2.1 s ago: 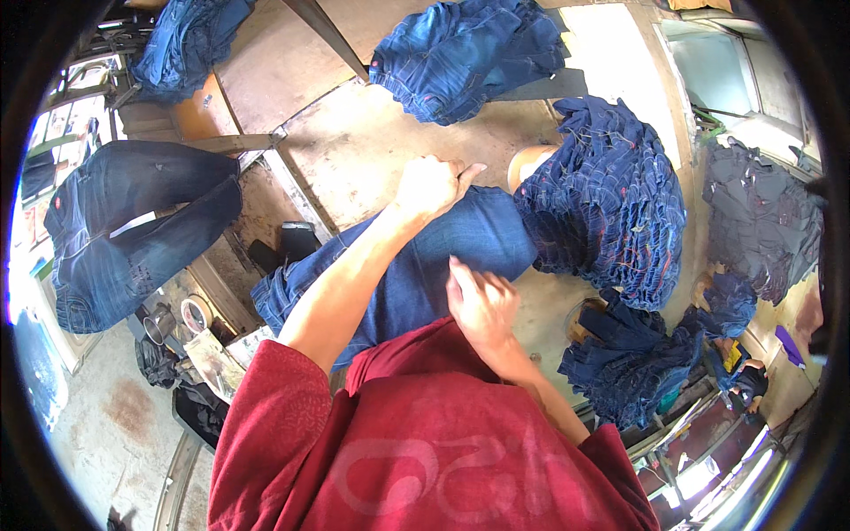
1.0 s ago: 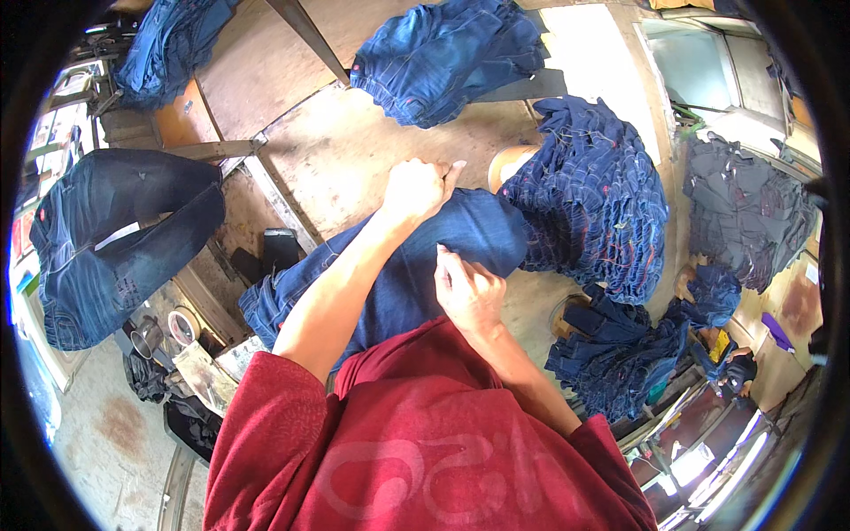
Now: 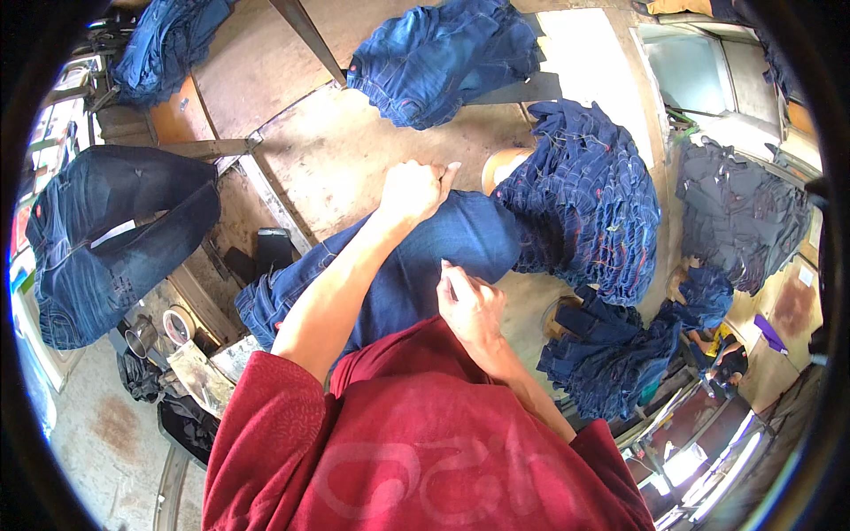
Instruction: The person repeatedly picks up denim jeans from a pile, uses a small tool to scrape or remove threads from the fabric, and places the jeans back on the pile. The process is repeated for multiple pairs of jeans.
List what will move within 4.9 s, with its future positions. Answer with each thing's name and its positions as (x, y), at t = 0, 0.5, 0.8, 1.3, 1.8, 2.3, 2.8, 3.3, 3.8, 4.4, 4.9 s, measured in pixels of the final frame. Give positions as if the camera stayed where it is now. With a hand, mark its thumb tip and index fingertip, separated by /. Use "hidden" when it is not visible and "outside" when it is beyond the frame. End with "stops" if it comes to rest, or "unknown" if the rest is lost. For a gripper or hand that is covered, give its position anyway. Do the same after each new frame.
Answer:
small white scraping tool: (444, 263) (442, 251) (479, 241) (498, 244) (437, 298) (397, 338) (373, 366) (330, 375) (467, 248) (468, 246) (468, 277)
blue denim jeans: (406, 273) (405, 275) (418, 270) (369, 271) (364, 288) (359, 297) (361, 301) (365, 290) (372, 283) (407, 261) (413, 265)
left hand: (457, 167)/(435, 181) (456, 168)/(435, 181) (452, 173)/(426, 179) (310, 326)/(284, 333) (311, 342)/(330, 327) (314, 366)/(329, 332) (314, 366)/(323, 343) (314, 366)/(320, 341) (294, 257)/(295, 248) (431, 326)/(410, 298) (417, 308)/(416, 294)
right hand: (444, 270)/(443, 261) (444, 270)/(445, 260) (480, 259)/(484, 246) (499, 253)/(494, 248) (442, 309)/(439, 300) (402, 347)/(402, 342) (365, 369)/(381, 376) (333, 379)/(355, 381) (464, 249)/(460, 258) (471, 244)/(462, 257) (481, 291)/(478, 282)

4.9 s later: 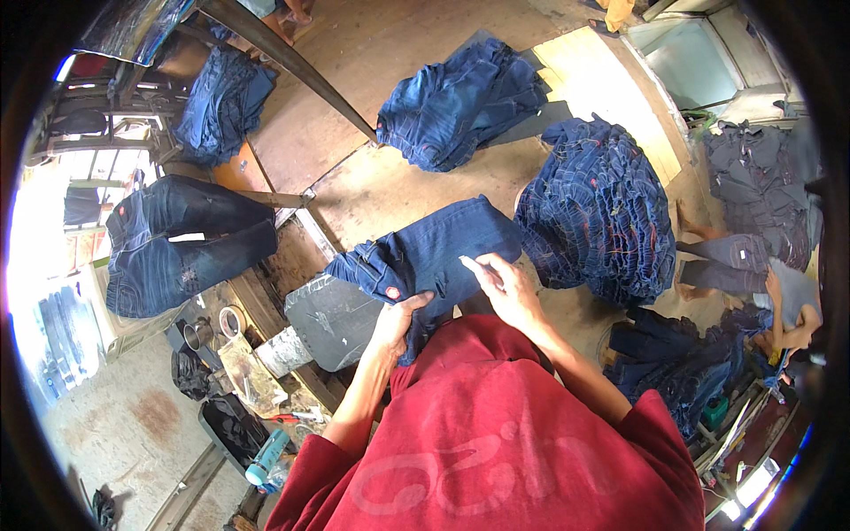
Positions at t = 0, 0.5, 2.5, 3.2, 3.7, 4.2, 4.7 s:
small white scraping tool: (466, 262) (457, 281) (479, 289) (420, 139) (392, 228) (399, 280) (392, 247)
blue denim jeans: (425, 263) (431, 261) (432, 250) (433, 240) (369, 295) (391, 286) (387, 284)
left hand: (427, 296)/(429, 288) (424, 313)/(430, 302) (370, 249)/(381, 242) (450, 301)/(445, 276) (300, 304)/(263, 289) (407, 228)/(378, 234) (398, 205)/(382, 222)
right hand: (478, 272)/(477, 267) (464, 296)/(467, 287) (458, 303)/(475, 279) (402, 169)/(422, 164) (387, 238)/(394, 231) (401, 290)/(403, 277) (398, 262)/(399, 244)

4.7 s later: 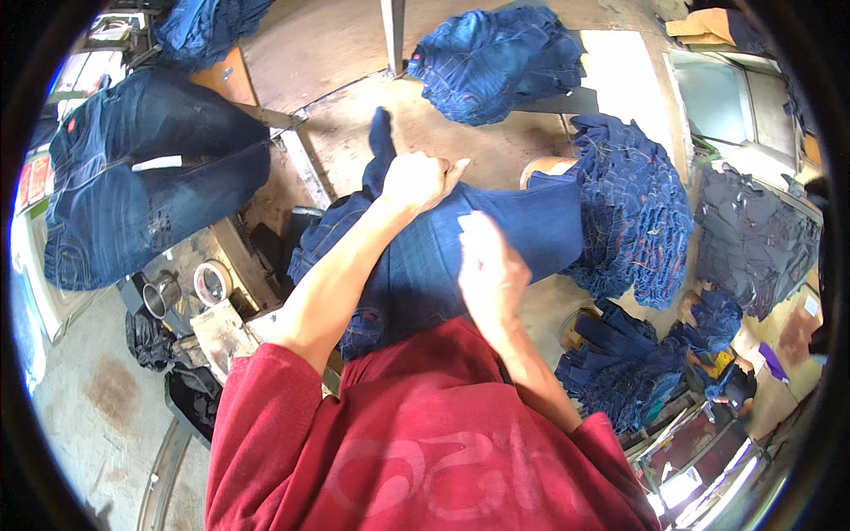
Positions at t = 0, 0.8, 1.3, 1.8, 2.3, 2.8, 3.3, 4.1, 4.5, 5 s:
small white scraping tool: (466, 220) (461, 247) (443, 264) (440, 253) (447, 266) (453, 272) (453, 267) (504, 260) (518, 265) (475, 262)
blue denim jeans: (432, 255) (439, 246) (435, 244) (436, 240) (436, 243) (439, 243) (439, 243) (446, 255) (434, 252) (452, 245)
left hand: (470, 166)/(438, 178) (467, 163)/(446, 171) (464, 160)/(444, 172) (462, 159)/(443, 173) (463, 160)/(443, 173) (462, 161)/(443, 175) (462, 161)/(443, 173) (404, 186)/(365, 165) (345, 313)/(305, 305) (425, 292)/(433, 286)
right hand: (468, 239)/(478, 220) (464, 261)/(467, 247) (446, 282)/(442, 263) (447, 273)/(443, 258) (453, 283)/(449, 269) (459, 280)/(456, 275) (459, 281)/(454, 269) (500, 276)/(506, 261) (517, 280)/(520, 267) (473, 270)/(486, 275)

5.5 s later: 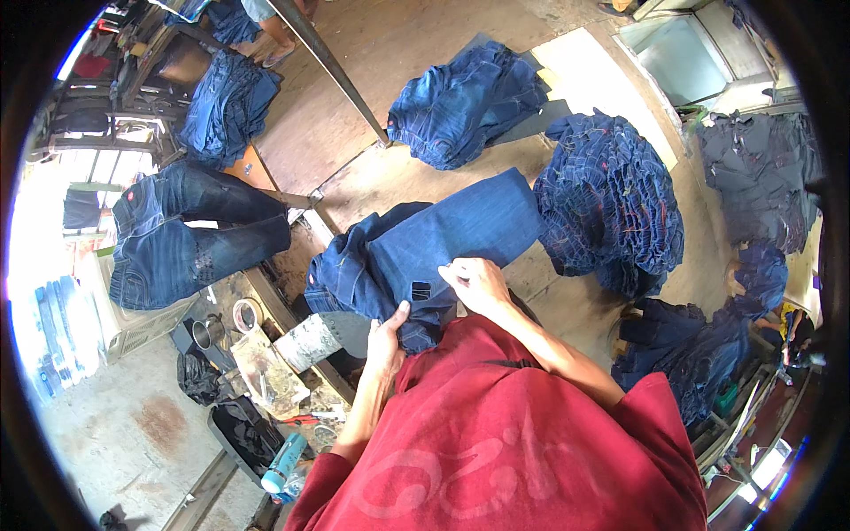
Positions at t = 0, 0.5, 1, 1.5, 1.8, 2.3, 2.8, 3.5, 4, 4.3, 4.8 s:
small white scraping tool: (444, 269) (449, 276) (447, 280) (448, 280) (452, 279) (460, 275) (415, 326) (543, 216) (575, 183) (587, 194) (666, 201)
blue denim jeans: (420, 255) (423, 254) (423, 251) (422, 251) (423, 252) (428, 247) (428, 254) (419, 273) (425, 257) (486, 212) (453, 66)
left hand: (406, 306)/(404, 293) (421, 311)/(421, 302) (424, 307)/(419, 300) (426, 298)/(414, 296) (426, 309)/(425, 298) (422, 329)/(422, 308) (422, 334)/(425, 310) (347, 308)/(343, 297) (361, 277)/(362, 269) (504, 174)/(495, 171) (483, 24)/(484, 12)
right hand: (441, 271)/(459, 281) (447, 277)/(463, 288) (447, 280)/(463, 290) (448, 280)/(462, 291) (451, 278)/(465, 286) (459, 274)/(476, 285) (427, 337)/(427, 327) (536, 215)/(545, 222) (557, 179)/(568, 191) (574, 191)/(579, 206) (644, 221)/(666, 206)

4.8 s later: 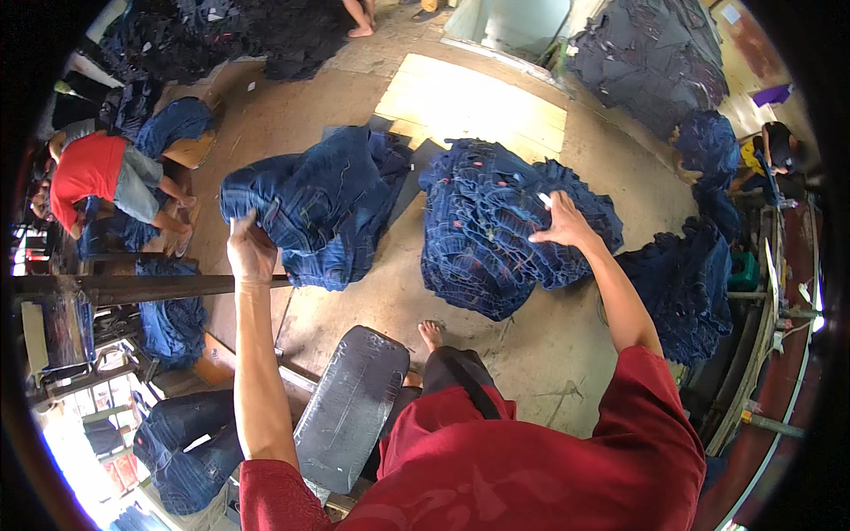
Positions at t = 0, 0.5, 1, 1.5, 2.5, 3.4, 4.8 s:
small white scraping tool: (546, 200) (574, 175) (426, 329) (370, 472) (324, 428) (323, 424) (330, 423)
blue denim jeans: (303, 195) (340, 217) stops
blue denim jeans: hidden hidden (453, 265) (359, 408) (339, 415) (341, 407) (343, 406)
left hand: (252, 212)/(249, 195) (300, 324)/(299, 309) (388, 263)/(411, 259) (308, 456)/(318, 446) (323, 419)/(315, 409) (323, 409)/(316, 402) (323, 405)/(316, 404)
right hand: (534, 239)/(551, 204) (564, 186)/(572, 179) (420, 346)/(423, 325) (381, 490)/(378, 471) (333, 435)/(324, 430) (327, 427)/(328, 429) (337, 430)/(332, 427)

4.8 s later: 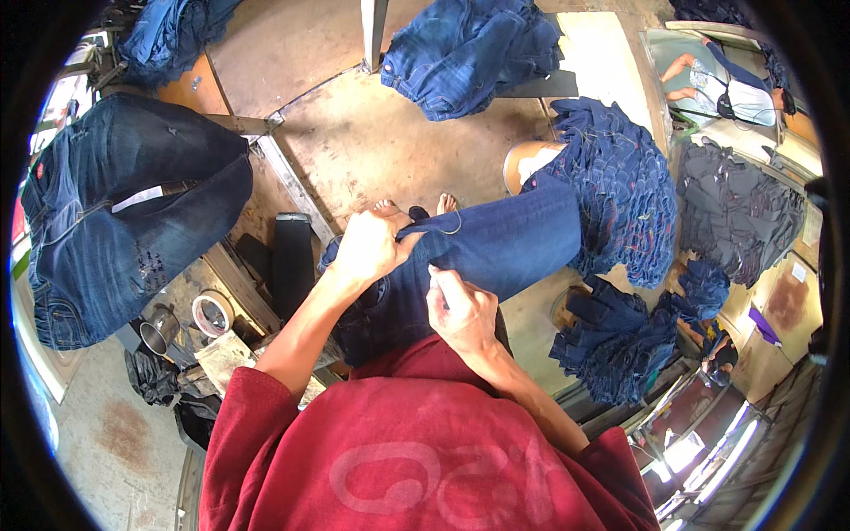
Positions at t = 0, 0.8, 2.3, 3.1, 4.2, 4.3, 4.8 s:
small white scraping tool: (432, 268) (436, 268) (511, 256) (558, 238) (524, 218) stops
left hand: (421, 235)/(406, 226) (421, 233)/(403, 227) (419, 231)/(403, 219) (558, 185)/(516, 174) (542, 160)/(534, 145) stops
right hand: (436, 284)/(434, 276) (441, 281)/(443, 285) (512, 276)/(513, 269) (558, 249)/(566, 240) (525, 230)/(527, 225) (526, 242)/(527, 238) (526, 237)/(528, 233)

